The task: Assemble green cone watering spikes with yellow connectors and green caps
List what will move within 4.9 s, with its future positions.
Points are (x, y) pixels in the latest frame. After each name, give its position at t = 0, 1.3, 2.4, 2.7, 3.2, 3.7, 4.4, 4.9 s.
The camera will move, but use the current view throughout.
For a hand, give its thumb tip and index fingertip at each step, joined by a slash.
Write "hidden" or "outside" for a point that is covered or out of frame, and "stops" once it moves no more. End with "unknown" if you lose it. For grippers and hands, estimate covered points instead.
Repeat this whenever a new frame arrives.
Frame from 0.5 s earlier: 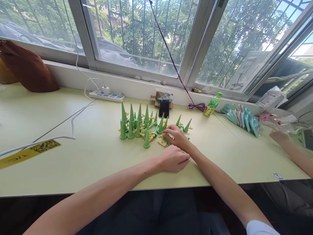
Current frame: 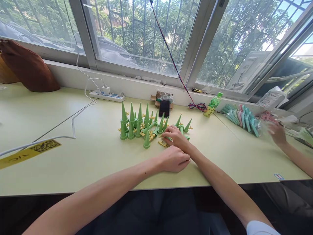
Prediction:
left hand: (187, 161)/(181, 165) (187, 162)/(182, 165) (188, 156)/(179, 161) (180, 144)/(176, 147) (147, 146)/(152, 145) (146, 147)/(147, 148) (145, 146)/(151, 139) (148, 145)/(152, 141)
right hand: (162, 138)/(161, 139) (160, 142)/(155, 136) (170, 128)/(167, 129) (178, 123)/(175, 123) (186, 119)/(182, 120) (183, 120)/(180, 123) (181, 121)/(178, 124) (180, 121)/(177, 125)

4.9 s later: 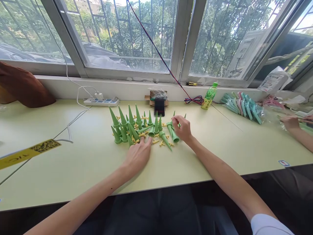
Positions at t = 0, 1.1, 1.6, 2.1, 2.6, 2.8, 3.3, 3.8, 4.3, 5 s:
left hand: (145, 146)/(149, 142) (150, 144)/(150, 140) (151, 144)/(150, 139) (151, 143)/(151, 140) (151, 143)/(150, 140) (151, 144)/(151, 140) (151, 144)/(151, 139) (153, 146)/(153, 149) stops
right hand: (174, 119)/(172, 122) (173, 120)/(171, 123) (173, 120)/(171, 123) (172, 119)/(171, 123) (172, 120)/(171, 124) (172, 120)/(171, 124) (172, 120)/(170, 124) (163, 127)/(162, 130) (151, 133)/(150, 135) (149, 128)/(149, 130)

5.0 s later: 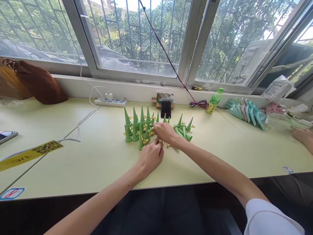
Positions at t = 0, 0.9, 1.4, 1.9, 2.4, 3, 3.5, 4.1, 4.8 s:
green cone watering spike: (176, 149) (176, 149) (176, 149) (176, 149) (176, 149) (174, 142) (171, 138) (171, 140) (172, 141)
yellow valve connector: hidden (152, 134) (166, 127) (171, 128) (173, 129) (179, 127) (179, 126) (178, 128) (173, 132)
left hand: (161, 147)/(162, 149) (161, 147)/(162, 149) (161, 144)/(162, 146) (172, 131)/(173, 126) (172, 134)/(176, 129) (172, 137)/(173, 131) (169, 132)/(171, 129) stops
right hand: (157, 128)/(156, 130) (158, 134)/(156, 136) (168, 127)/(167, 129) (173, 131)/(171, 130) (173, 131)/(173, 132) (180, 127)/(180, 128) (180, 126)/(179, 127) (179, 129)/(178, 130) (175, 132)/(174, 133)

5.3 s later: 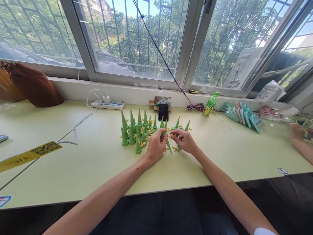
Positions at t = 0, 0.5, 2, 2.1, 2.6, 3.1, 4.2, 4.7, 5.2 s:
right hand: (171, 136)/(170, 136) (171, 135)/(172, 139) (171, 137)/(170, 136) (171, 138)/(170, 136) (171, 137)/(170, 137) (171, 136)/(173, 141) (172, 135)/(175, 143) (171, 136)/(174, 142) (172, 137)/(171, 139)

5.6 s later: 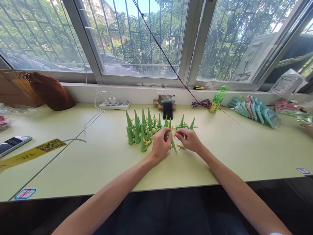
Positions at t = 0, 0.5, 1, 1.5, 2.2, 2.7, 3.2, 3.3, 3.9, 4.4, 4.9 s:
green cone watering spike: (173, 144) (173, 144) (172, 139) (177, 135) (179, 129) (176, 127) (174, 129) stops
green cone watering spike: hidden hidden hidden hidden (184, 139) (184, 139) (184, 139) (184, 139) (184, 139) (184, 134) (186, 132)
left hand: (173, 133)/(172, 133) (173, 134)/(172, 134) (169, 129)/(167, 130) (171, 130)/(169, 132) (177, 138)/(175, 143) (181, 150)/(177, 156) (181, 149)/(175, 156) (180, 149)/(176, 157) (168, 135)/(169, 138) (173, 141)/(173, 145) (174, 141)/(173, 146)
right hand: (176, 134)/(176, 137) (176, 135)/(179, 140) (177, 134)/(175, 131) (174, 136)/(173, 134) (183, 128)/(181, 129) (174, 121)/(177, 126) (172, 126)/(172, 127) (173, 124)/(173, 123) (186, 127)/(184, 129) (180, 135)/(181, 133) (186, 132)/(187, 129)

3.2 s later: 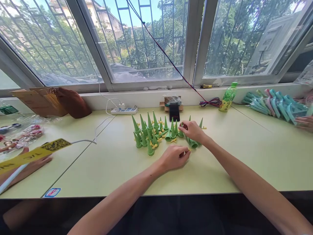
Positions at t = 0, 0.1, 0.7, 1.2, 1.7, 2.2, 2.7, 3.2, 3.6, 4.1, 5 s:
green cone watering spike: (193, 142) (193, 142) (193, 142) (192, 136) (194, 133) (195, 131) (186, 130) (177, 136) (175, 139) stops
left hand: (189, 152)/(184, 160) (189, 152)/(184, 160) (175, 137)/(176, 140) (181, 144)/(181, 147) (181, 144)/(181, 148) (182, 144)/(181, 148) (176, 131)/(175, 130) (175, 130)/(172, 129) (175, 132)/(172, 130) (177, 133)/(175, 132) (178, 134)/(175, 132)
right hand: (179, 128)/(180, 129) (180, 126)/(180, 125) (193, 128)/(192, 131) (188, 136)/(189, 134) (194, 134)/(195, 130) (197, 133)/(195, 129) (189, 132)/(189, 131) (182, 138)/(182, 138) (184, 137)/(185, 140) (186, 137)/(183, 135) (185, 144)/(187, 147)

